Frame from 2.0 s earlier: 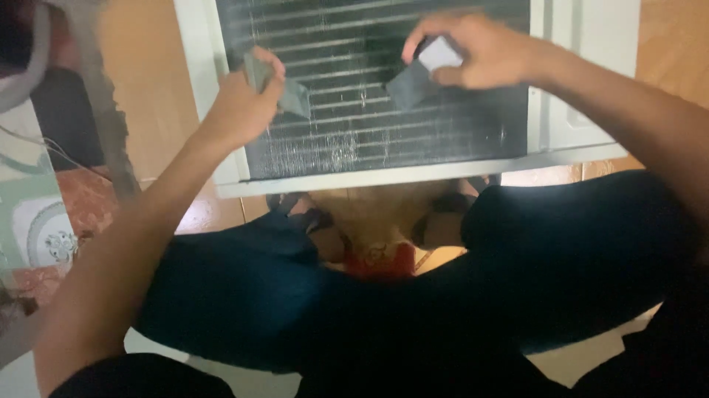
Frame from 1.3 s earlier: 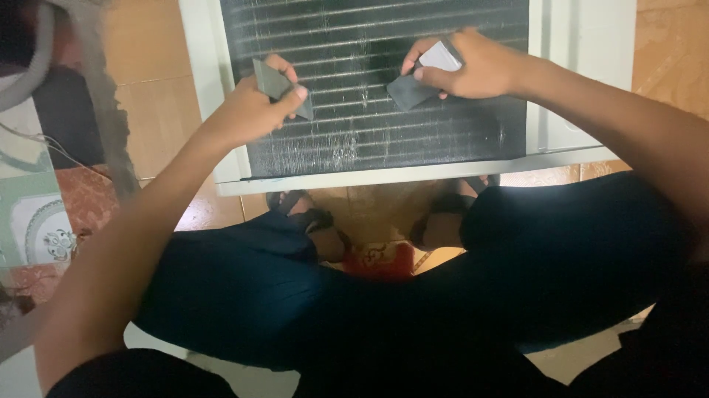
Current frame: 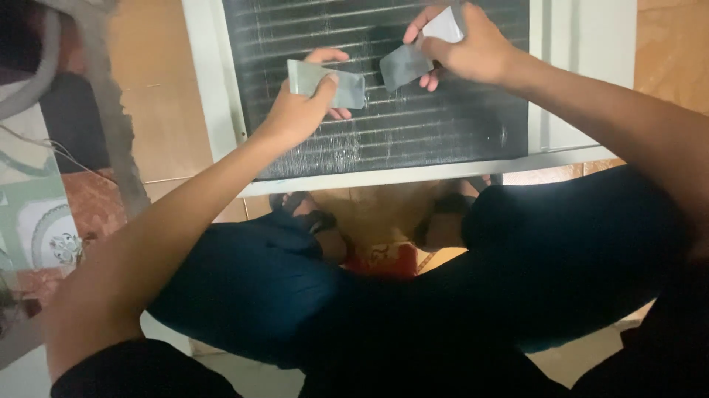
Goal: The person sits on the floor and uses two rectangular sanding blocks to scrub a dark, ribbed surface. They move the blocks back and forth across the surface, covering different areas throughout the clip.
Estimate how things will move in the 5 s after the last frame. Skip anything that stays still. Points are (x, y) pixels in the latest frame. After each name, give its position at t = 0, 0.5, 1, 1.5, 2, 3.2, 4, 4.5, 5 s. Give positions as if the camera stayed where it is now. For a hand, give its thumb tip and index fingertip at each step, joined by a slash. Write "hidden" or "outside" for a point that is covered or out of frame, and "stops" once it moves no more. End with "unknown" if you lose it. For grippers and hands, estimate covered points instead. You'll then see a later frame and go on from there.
plain gray bent metal plate: (326, 84) (329, 87) (327, 85) (323, 83) (325, 73) (323, 77) (265, 62) (243, 65) (249, 72)
gray metal plate with white label: (422, 49) (401, 66) (397, 86) (388, 100) (386, 130) (410, 99) (363, 24) (315, 56) (312, 61)
left hand: (329, 78)/(344, 51) (336, 85)/(348, 74) (336, 79)/(346, 71) (336, 81)/(346, 70) (338, 74)/(344, 65) (338, 74)/(342, 75) (274, 75)/(282, 55) (254, 78)/(256, 60) (258, 82)/(260, 63)
right hand: (427, 43)/(410, 37) (397, 77)/(392, 63) (389, 109)/(395, 81) (377, 121)/(384, 91) (374, 141)/(384, 122) (388, 91)/(392, 85) (358, 28)/(347, 17) (309, 74)/(313, 52) (307, 76)/(313, 55)

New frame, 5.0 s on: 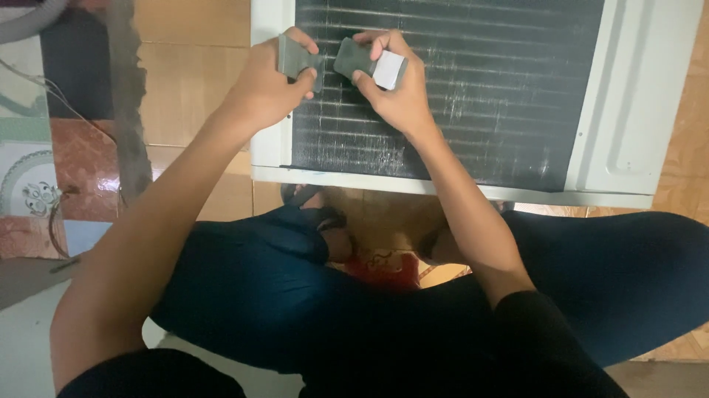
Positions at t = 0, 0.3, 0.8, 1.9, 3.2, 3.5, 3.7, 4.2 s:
plain gray bent metal plate: (299, 62) (299, 63) (300, 63) (301, 59) (280, 51) (286, 51) (304, 57) (345, 49)
gray metal plate with white label: (371, 64) (374, 58) (366, 55) (363, 61) (337, 48) (383, 32) (494, 26) (507, 51)
left hand: (307, 74)/(313, 54) (306, 77)/(312, 58) (309, 79)/(313, 57) (311, 77)/(313, 55) (287, 60)/(281, 64) (294, 61)/(297, 44) (315, 67)/(320, 48) (355, 62)/(363, 42)
right hand: (359, 78)/(375, 59) (358, 66)/(385, 47) (357, 65)/(376, 42) (351, 71)/(367, 49) (327, 61)/(330, 49) (359, 30)/(371, 14) (455, 21)/(475, 4) (528, 36)/(531, 7)

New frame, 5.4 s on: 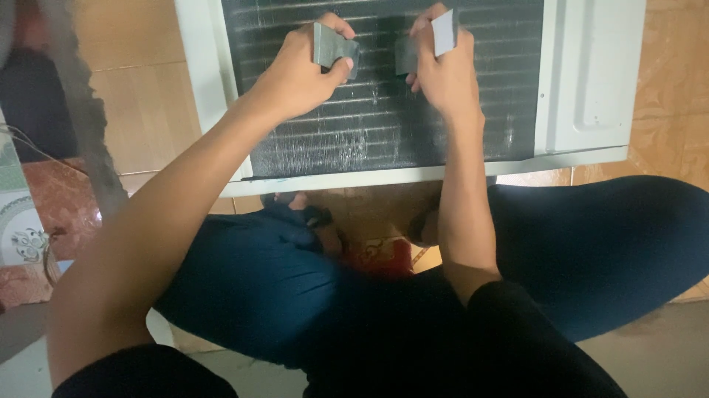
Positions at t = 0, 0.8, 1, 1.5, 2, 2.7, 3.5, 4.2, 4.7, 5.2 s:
plain gray bent metal plate: (335, 49) (328, 44) (329, 46) (326, 50) (331, 54) (320, 44) outside outside outside outside
gray metal plate with white label: (428, 42) (415, 54) (415, 53) (418, 58) (423, 58) (434, 55) outside outside outside outside
left hand: (344, 61)/(350, 37) (340, 58)/(351, 31) (335, 60)/(345, 33) (334, 62)/(345, 38) (341, 68)/(350, 44) (332, 55)/(341, 28) outside outside outside outside
right hand: (422, 28)/(413, 30) (411, 56)/(403, 61) (408, 60)/(404, 58) (397, 61)/(402, 56) (414, 37)/(404, 35) (426, 56)/(412, 44) outside outside outside (421, 5)/outside

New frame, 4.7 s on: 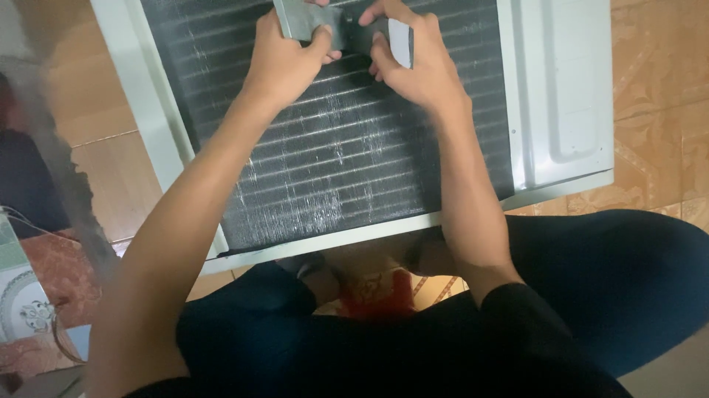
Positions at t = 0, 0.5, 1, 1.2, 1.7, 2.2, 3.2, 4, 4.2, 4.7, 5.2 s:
plain gray bent metal plate: (307, 21) (317, 23) (321, 27) (322, 25) (380, 59) (385, 59) (385, 62) (382, 60) (387, 57) (392, 52) (400, 49)
gray metal plate with white label: (385, 41) (385, 55) (393, 84) (444, 29) (460, 42) (500, 33) (475, 39) (436, 38) (430, 42) (438, 49) (433, 49)
left hand: (323, 31)/(323, 4) (329, 31)/(331, 24) (330, 33)/(334, 28) (333, 32)/(336, 23) (388, 70)/(399, 46) (396, 71)/(403, 47) (396, 72)/(400, 42) (407, 73)/(409, 48) (412, 69)/(411, 47) (409, 68)/(410, 44) (415, 67)/(415, 40)
right hand: (382, 40)/(365, 20) (382, 61)/(363, 45) (392, 95)/(377, 91) (425, 38)/(413, 27) (443, 26)/(443, 37) outside/(494, 6) outside/(466, 34) (408, 39)/(430, 48) (400, 55)/(425, 52) (451, 21)/(424, 57) (448, 23)/(421, 57)

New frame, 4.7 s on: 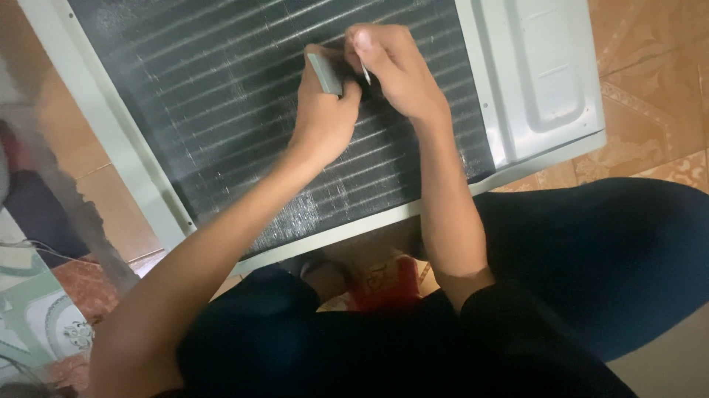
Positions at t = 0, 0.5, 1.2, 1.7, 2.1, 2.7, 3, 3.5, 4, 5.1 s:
plain gray bent metal plate: (326, 72) (333, 68) (309, 60) (338, 77) (344, 83) (342, 83) (344, 84) (345, 83) (346, 83) (267, 37)
gray metal plate with white label: (363, 69) (359, 69) (428, 38) (467, 38) (444, 40) (437, 46) (435, 47) (432, 54) (427, 57) (421, 62)
left hand: (348, 84)/(343, 60) (354, 82)/(345, 57) (327, 68)/(323, 39) (352, 83)/(351, 57) (358, 87)/(357, 61) (358, 86)/(356, 62) (359, 86)/(357, 62) (360, 85)/(356, 61) (360, 86)/(358, 61) (287, 30)/(282, 13)
right hand: (361, 43)/(358, 73) (359, 47)/(356, 73) (471, 68)/(404, 41) outside/(469, 27) outside/(441, 10) outside/(429, 17) outside/(429, 20) outside/(436, 14) outside/(421, 29) (403, 30)/(401, 47)

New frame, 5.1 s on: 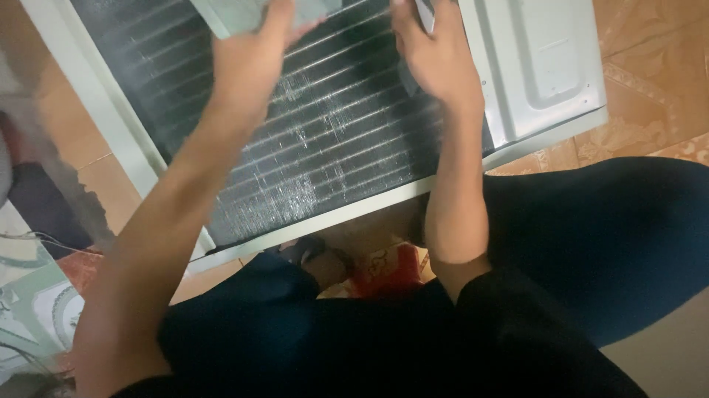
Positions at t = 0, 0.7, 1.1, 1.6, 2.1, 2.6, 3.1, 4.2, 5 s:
plain gray bent metal plate: (260, 13) (222, 138) (249, 298) (267, 247) (242, 237) (273, 233) (284, 220) stops
gray metal plate with white label: (419, 39) (377, 145) (351, 210) (353, 201) (347, 184) (363, 176) (351, 177) (347, 187) (342, 189)
left hand: (281, 5)/outside (236, 123)/(246, 108) (253, 298)/(275, 265) (273, 243)/(287, 219) (250, 257)/(264, 218) (261, 242)/(283, 212) (270, 227)/(295, 216) (271, 226)/(293, 211) (271, 224)/(292, 210)

